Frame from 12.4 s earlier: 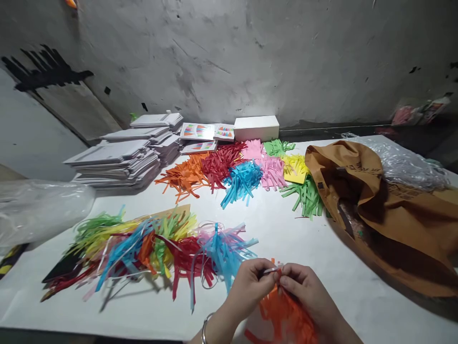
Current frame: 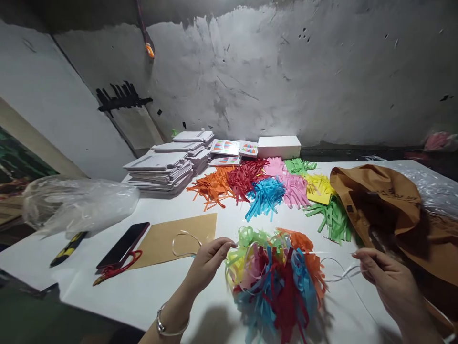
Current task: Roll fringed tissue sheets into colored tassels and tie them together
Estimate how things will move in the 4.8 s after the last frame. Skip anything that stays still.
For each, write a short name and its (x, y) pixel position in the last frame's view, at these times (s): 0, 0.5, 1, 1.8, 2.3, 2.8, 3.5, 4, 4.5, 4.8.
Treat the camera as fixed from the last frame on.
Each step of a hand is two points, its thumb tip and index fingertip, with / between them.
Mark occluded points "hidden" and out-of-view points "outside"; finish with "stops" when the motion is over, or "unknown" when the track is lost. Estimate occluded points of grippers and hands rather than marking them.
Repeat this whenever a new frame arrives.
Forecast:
orange tissue tassel: (304, 258) (295, 258) (271, 262) (265, 270) (262, 266) (269, 263) (284, 266) (295, 280) (295, 266) (280, 264)
multicolored tassel garland: (273, 282) (262, 285) (234, 267) (228, 284) (223, 285) (230, 280) (244, 280) (254, 287) (261, 282) (258, 260)
thin white ribbon: (326, 266) (315, 270) (323, 267) (213, 241) (197, 258) (195, 243) (272, 234) (262, 223) (275, 229) (282, 233)
left hand: (230, 244)/(236, 249) (193, 231)/(195, 232) (209, 231)/(210, 233) (190, 255)/(195, 260) (185, 266)/(192, 270) (187, 248)/(194, 247) (220, 220)/(229, 222) (258, 221)/(262, 222) (265, 254)/(269, 255) (253, 249)/(255, 250)

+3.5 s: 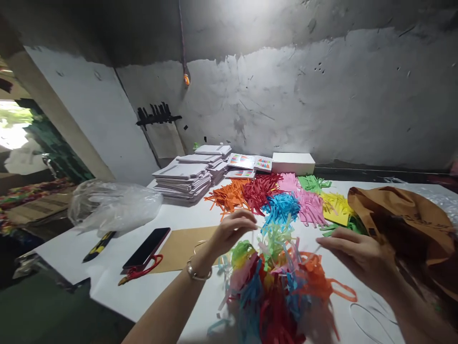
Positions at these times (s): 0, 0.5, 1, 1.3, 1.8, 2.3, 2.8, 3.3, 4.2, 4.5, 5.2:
orange tissue tassel: (315, 279) (323, 297) (320, 284) (305, 280) (326, 304) hidden hidden hidden hidden hidden hidden
multicolored tassel garland: (276, 289) (281, 300) (285, 298) (283, 272) (283, 310) (287, 322) (276, 319) (307, 327) (294, 331) (294, 331) (290, 333)
thin white ribbon: (301, 247) (286, 236) (297, 244) (306, 248) (313, 253) (318, 255) (318, 267) (358, 275) (333, 272) (329, 271) (309, 284)
left hand: (251, 229)/(258, 231) (284, 233)/(287, 234) (286, 269)/(291, 271) (277, 262)/(278, 263) (280, 272)/(293, 252) (312, 283)/(303, 285) (298, 271)/(291, 277) (318, 327)/(309, 260) (285, 310)/(298, 257) (297, 307)/(301, 261) (304, 305)/(304, 296)
right hand: (329, 249)/(315, 246) (295, 242)/(291, 249) (308, 231)/(307, 239) (331, 233)/(332, 240) (332, 251)/(336, 264) (339, 240)/(339, 252) (346, 260)/(343, 252) (311, 263)/(306, 277) (307, 284)/(317, 299) (301, 287)/(306, 297) (315, 283)/(318, 300)

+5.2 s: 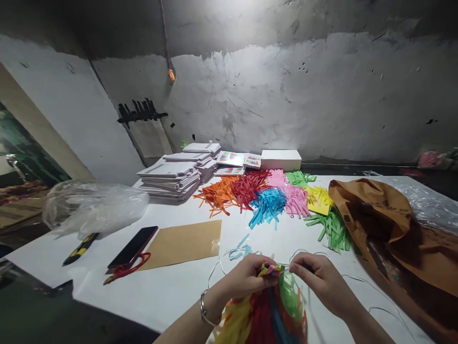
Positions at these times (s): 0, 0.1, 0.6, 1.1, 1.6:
multicolored tassel garland: (266, 308) (264, 309) (274, 309) (281, 304) (298, 298)
thin white ribbon: (286, 266) (285, 266) (305, 259) (310, 256) (265, 263)
left hand: (280, 283)/(282, 277) (283, 293)/(281, 282) (289, 278)/(293, 273) (284, 304)/(273, 242) (291, 326)/(294, 255)
right hand: (288, 263)/(292, 278) (289, 261)/(293, 277) (267, 305)/(266, 284) (274, 281)/(274, 278) (287, 275)/(290, 272)

